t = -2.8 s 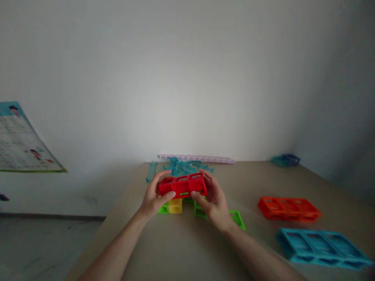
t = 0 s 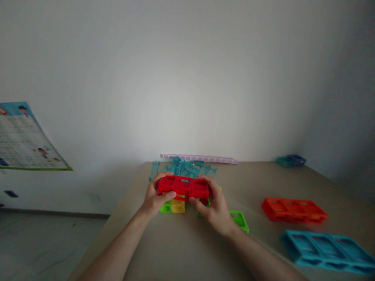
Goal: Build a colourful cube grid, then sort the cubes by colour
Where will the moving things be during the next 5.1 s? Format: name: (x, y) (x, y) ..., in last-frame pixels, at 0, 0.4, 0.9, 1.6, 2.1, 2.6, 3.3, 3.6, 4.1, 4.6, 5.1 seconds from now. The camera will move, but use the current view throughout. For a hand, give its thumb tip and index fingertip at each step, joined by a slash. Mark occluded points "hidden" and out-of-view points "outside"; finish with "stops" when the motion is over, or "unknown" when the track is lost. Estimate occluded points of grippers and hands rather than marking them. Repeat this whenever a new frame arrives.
red three-cube magnetic block: (183, 188) (184, 188) (184, 181) (184, 180) (185, 181) (187, 183) (188, 185) (188, 189) (204, 180) (274, 186) (276, 192)
left hand: (174, 193)/(169, 174) (174, 193)/(169, 175) (177, 190)/(169, 172) (174, 188)/(170, 179) (176, 190)/(167, 177) (177, 193)/(167, 178) (180, 194)/(170, 181) (184, 199)/(174, 183) (176, 188)/(177, 184) (178, 189)/(179, 191) (177, 188)/(178, 190)
right hand: (192, 197)/(199, 179) (193, 196)/(199, 178) (203, 186)/(202, 182) (205, 190)/(200, 190) (203, 190)/(200, 186) (199, 191)/(198, 184) (197, 191)/(195, 181) (196, 193)/(189, 178) (219, 183)/(206, 169) (281, 187)/(267, 178) (282, 192)/(265, 180)

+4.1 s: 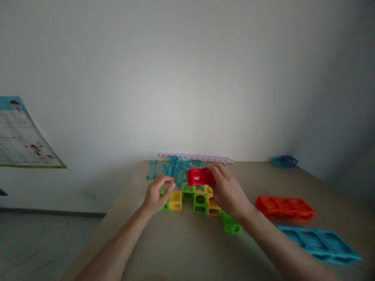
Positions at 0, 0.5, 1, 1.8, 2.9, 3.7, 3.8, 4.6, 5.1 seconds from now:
red three-cube magnetic block: (202, 176) (266, 184) (267, 189) (270, 191) stops
yellow magnetic cube: (175, 201) (175, 201) (175, 201) (175, 201) (175, 201) (175, 201) (175, 201) (171, 186) (173, 180)
green magnetic cube: (165, 205) (165, 205) (165, 205) (165, 205) (165, 205) (165, 205) (165, 205) (161, 199) (181, 190)
right hand: (215, 181)/(203, 168) (274, 185)/(261, 177) (274, 191)/(260, 179) (262, 195)/(256, 183) (270, 204)/(260, 189) (250, 201)/(244, 184) (228, 203)/(221, 186) (185, 195)/(181, 188) (183, 197)/(183, 179)

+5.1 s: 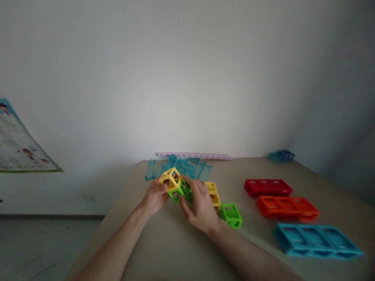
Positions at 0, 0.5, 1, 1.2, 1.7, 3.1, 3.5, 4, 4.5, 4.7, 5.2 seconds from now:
yellow magnetic cube: (171, 180) (171, 177) (169, 178) (168, 179) (168, 181) (166, 181) (167, 180) (169, 195) (167, 200) stops
green magnetic cube: (179, 190) (183, 186) (183, 184) (184, 183) (184, 181) (183, 179) (190, 182) (197, 180) (194, 180) stops
left hand: (168, 184)/(175, 176) (172, 181)/(173, 175) (174, 187)/(172, 175) (174, 189)/(170, 174) (175, 192)/(170, 176) (175, 190)/(167, 176) (165, 185)/(170, 175) (171, 189)/(168, 196) (176, 189)/(179, 182) (180, 200)/(185, 190) (181, 197)/(180, 195)
right hand: (181, 196)/(181, 178) (181, 193)/(182, 178) (183, 192)/(182, 179) (185, 191)/(184, 178) (187, 188)/(187, 176) (188, 186)/(190, 174) (201, 181)/(197, 172) (206, 179)/(202, 172) (201, 178)/(198, 174) stops

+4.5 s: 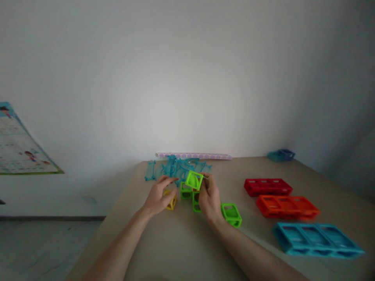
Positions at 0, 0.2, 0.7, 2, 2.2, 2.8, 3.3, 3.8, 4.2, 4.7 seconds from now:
green magnetic cube: (194, 180) (192, 181) (192, 180) (192, 180) (190, 182) (189, 186) (190, 185) (191, 185) (188, 185) (184, 183)
green magnetic cube: (186, 191) (186, 191) (184, 194) (177, 188) (176, 188) (174, 180) (178, 185) (178, 177) (177, 176) (172, 185)
left hand: (176, 190)/(179, 182) (180, 201)/(185, 191) (181, 198)/(180, 195) (173, 188)/(170, 189) (173, 187)/(170, 188) (170, 179)/(166, 182) (174, 187)/(173, 187) (173, 187)/(170, 184) (173, 185)/(170, 183) (176, 189)/(169, 188)
right hand: (201, 179)/(198, 174) (200, 178)/(196, 175) (199, 179)/(196, 177) (199, 179)/(196, 177) (199, 180)/(195, 177) (198, 181)/(193, 177) (199, 182)/(195, 177) (201, 183)/(193, 177) (198, 183)/(191, 176) (194, 185)/(189, 172)

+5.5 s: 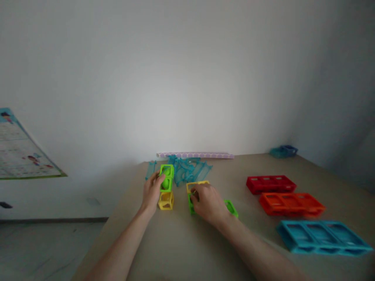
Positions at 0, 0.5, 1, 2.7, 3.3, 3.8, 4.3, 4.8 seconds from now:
green magnetic cube: (167, 172) (173, 174) (176, 176) (170, 173) (170, 174) (167, 172) (172, 180) (173, 182)
green magnetic cube: (166, 185) (172, 190) (175, 190) (173, 187) (169, 190) (164, 186) (168, 196) (168, 198)
green magnetic cube: (192, 205) (187, 200) (184, 205) (190, 185) (187, 198) (187, 201) (190, 181) (187, 184)
left hand: (165, 174)/(165, 172) (168, 178)/(169, 171) (169, 178)/(171, 172) (165, 178)/(164, 170) (165, 178)/(166, 169) (158, 175)/(165, 172) (169, 185)/(168, 168) (171, 185)/(172, 171)
right hand: (195, 195)/(192, 195) (188, 203)/(189, 204) (186, 206)/(185, 207) (196, 182)/(194, 185) (187, 193)/(191, 199) (191, 190)/(188, 201) (190, 188)/(194, 175) (192, 194)/(184, 182)

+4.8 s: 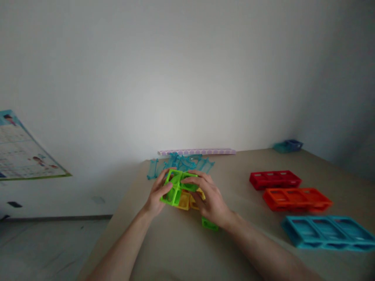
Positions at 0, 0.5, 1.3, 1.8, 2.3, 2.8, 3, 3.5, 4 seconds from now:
green magnetic cube: (175, 180) (179, 186) (179, 186) (171, 185) (165, 177) (164, 174) (165, 174) (166, 175) (175, 184)
green magnetic cube: (171, 196) (175, 206) (178, 205) (177, 203) (169, 196) (167, 191) (168, 193) (178, 185) (186, 195)
green magnetic cube: (189, 182) (191, 183) (194, 185) (185, 180) (175, 172) (172, 169) (174, 171) (175, 164) (186, 172)
green magnetic cube: (209, 222) (209, 222) (209, 222) (209, 222) (209, 222) (190, 211) (193, 209) (197, 180) (194, 182)
cluster of yellow magnetic cubes: (196, 198) (196, 198) (196, 198) (196, 198) (196, 198) (183, 191) (182, 195) stops
left hand: (173, 183)/(174, 169) (177, 190)/(182, 176) (180, 195)/(183, 173) (177, 184)/(178, 177) (164, 174)/(171, 174) (164, 172)/(171, 173) (166, 172)/(173, 172) (172, 176)/(170, 164) (181, 185)/(174, 165)
right hand: (195, 191)/(186, 179) (197, 192)/(192, 180) (200, 199)/(193, 183) (200, 201)/(191, 188) (196, 190)/(199, 185) (192, 220)/(182, 183) (194, 204)/(185, 182) (203, 173)/(201, 169) (198, 178)/(196, 168)

